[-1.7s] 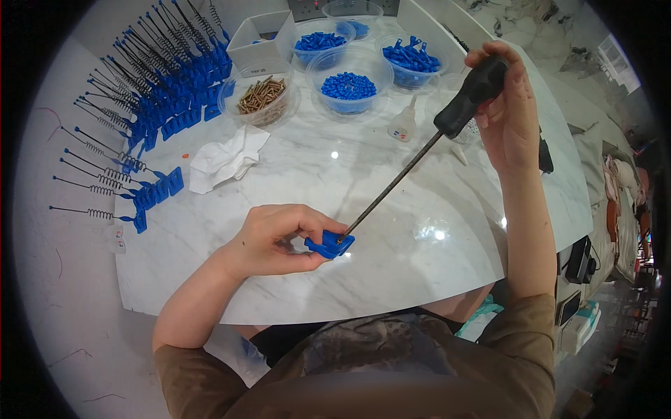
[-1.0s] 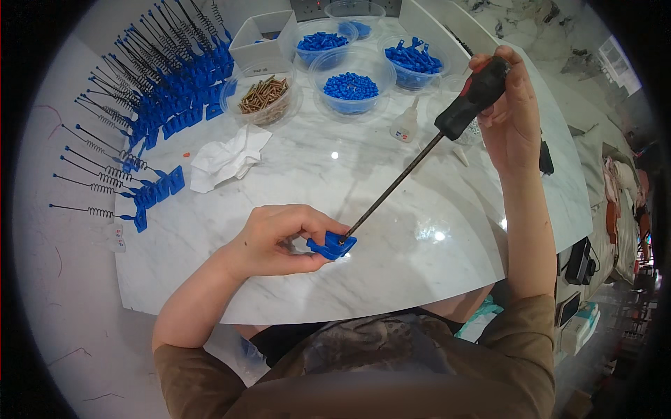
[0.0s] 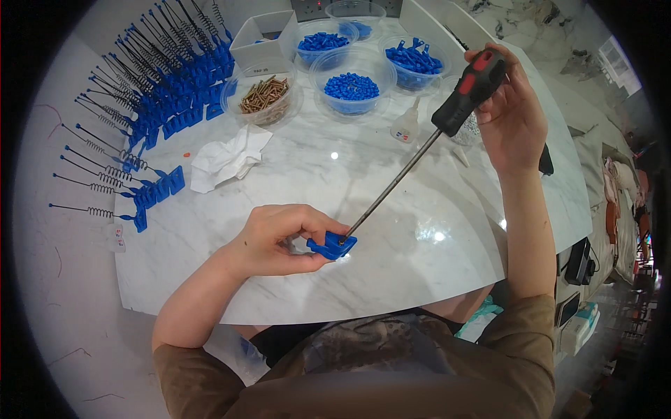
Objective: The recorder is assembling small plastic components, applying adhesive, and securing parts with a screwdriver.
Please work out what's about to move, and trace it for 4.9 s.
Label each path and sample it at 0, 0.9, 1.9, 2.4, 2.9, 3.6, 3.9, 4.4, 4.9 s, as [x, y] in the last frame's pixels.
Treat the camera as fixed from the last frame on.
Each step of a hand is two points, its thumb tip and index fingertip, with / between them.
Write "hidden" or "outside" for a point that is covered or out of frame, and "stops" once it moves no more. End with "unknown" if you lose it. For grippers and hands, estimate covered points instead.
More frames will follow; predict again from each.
black and red screwdriver: [443, 125] [441, 127] [445, 133] [438, 130] [431, 132] [425, 133] [429, 138] [424, 135] [419, 131]
right hand: [518, 72]/[489, 45] [511, 74]/[481, 46] [519, 73]/[476, 45] [510, 72]/[478, 46] [510, 74]/[471, 44] [508, 74]/[465, 45] [502, 79]/[461, 51] [501, 75]/[458, 52] [495, 67]/[456, 48]

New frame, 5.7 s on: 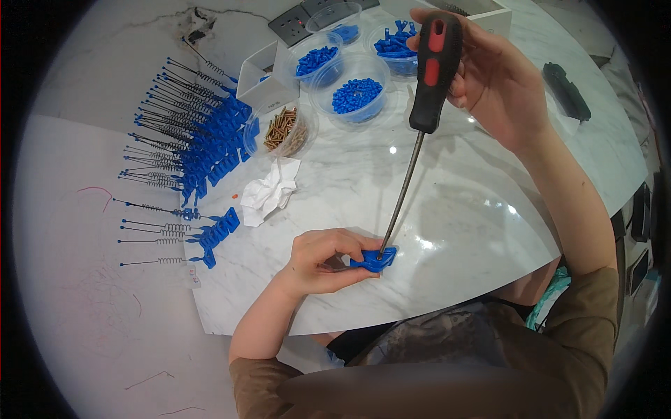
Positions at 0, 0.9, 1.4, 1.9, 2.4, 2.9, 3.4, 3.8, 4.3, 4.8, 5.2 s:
black and red screwdriver: [424, 123] [427, 126] [427, 122] [432, 126] [431, 126] [430, 108] [408, 84] [408, 87] [387, 107] [387, 124] [387, 128]
blue plastic assembly with screw: [373, 260] [375, 260] [375, 258] [376, 260] [377, 262] [365, 252] [307, 203] [294, 189] [281, 179] [279, 182] [276, 181]
left hand: [374, 274]/[357, 259] [374, 274]/[358, 261] [375, 273]/[359, 260] [376, 273]/[361, 262] [375, 274]/[360, 262] [365, 272]/[357, 241] [307, 214]/[292, 167] [283, 196]/[283, 167] [275, 184]/[281, 162] [273, 183]/[276, 169] [269, 183]/[273, 170]
right hand: [477, 16]/[422, 18] [486, 28]/[427, 23] [483, 29]/[429, 18] [478, 34]/[431, 22] [470, 30]/[424, 24] [476, 25]/[427, 19] [482, 21]/[441, 13] [482, 33]/[442, 20] [463, 62]/[437, 40] [438, 104]/[433, 75] [432, 107]/[431, 88]

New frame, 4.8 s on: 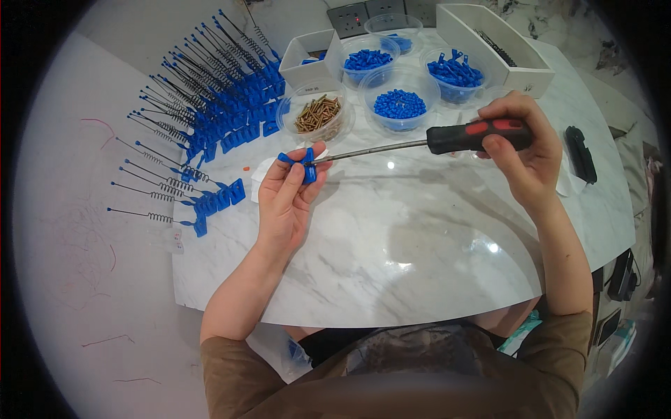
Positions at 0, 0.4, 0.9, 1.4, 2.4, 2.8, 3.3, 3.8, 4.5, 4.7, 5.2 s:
black and red screwdriver: [435, 140] [433, 144] [421, 155] [419, 158] [428, 176] [417, 177] [400, 197] [392, 205] [409, 225] [406, 230] [404, 228]
blue plastic assembly with screw: [303, 166] [300, 164] [298, 169] [299, 171] [285, 172] [298, 172] [306, 172] [303, 185] [298, 173] stops
left hand: [297, 165]/[304, 152] [294, 164]/[300, 152] [267, 161]/[294, 158] [272, 163]/[298, 155] [255, 167]/[281, 156] [267, 166]/[295, 152] [284, 166]/[306, 152] [281, 167]/[308, 168] [269, 161]/[303, 150] [268, 162]/[301, 155] [270, 162]/[302, 157]
right hand: [484, 136]/[487, 112] [477, 138]/[480, 121] [457, 162]/[465, 131] [453, 167]/[463, 139] [470, 178]/[475, 164] [451, 192]/[452, 174] [428, 234]/[419, 215] [417, 247]/[395, 225] [444, 255]/[429, 228] [443, 259]/[427, 234] [439, 255]/[425, 229]

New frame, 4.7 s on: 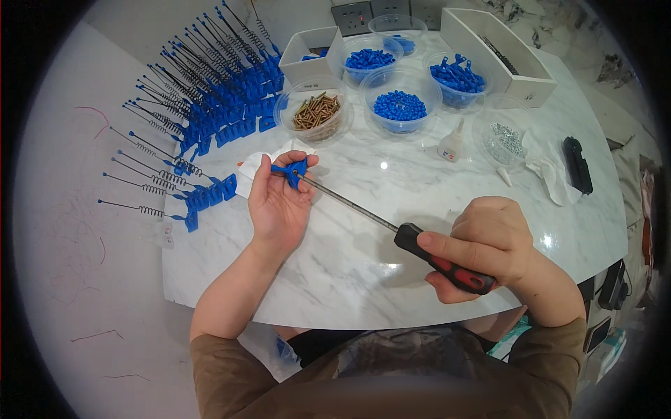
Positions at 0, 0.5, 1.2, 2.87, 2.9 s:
black and red screwdriver: [405, 235] [403, 232] [393, 228] [401, 211] [405, 215]
right hand: [440, 264]/[426, 239] [436, 260]/[425, 235] [425, 257]/[410, 246] [431, 237]/[417, 223] [435, 239]/[422, 226]

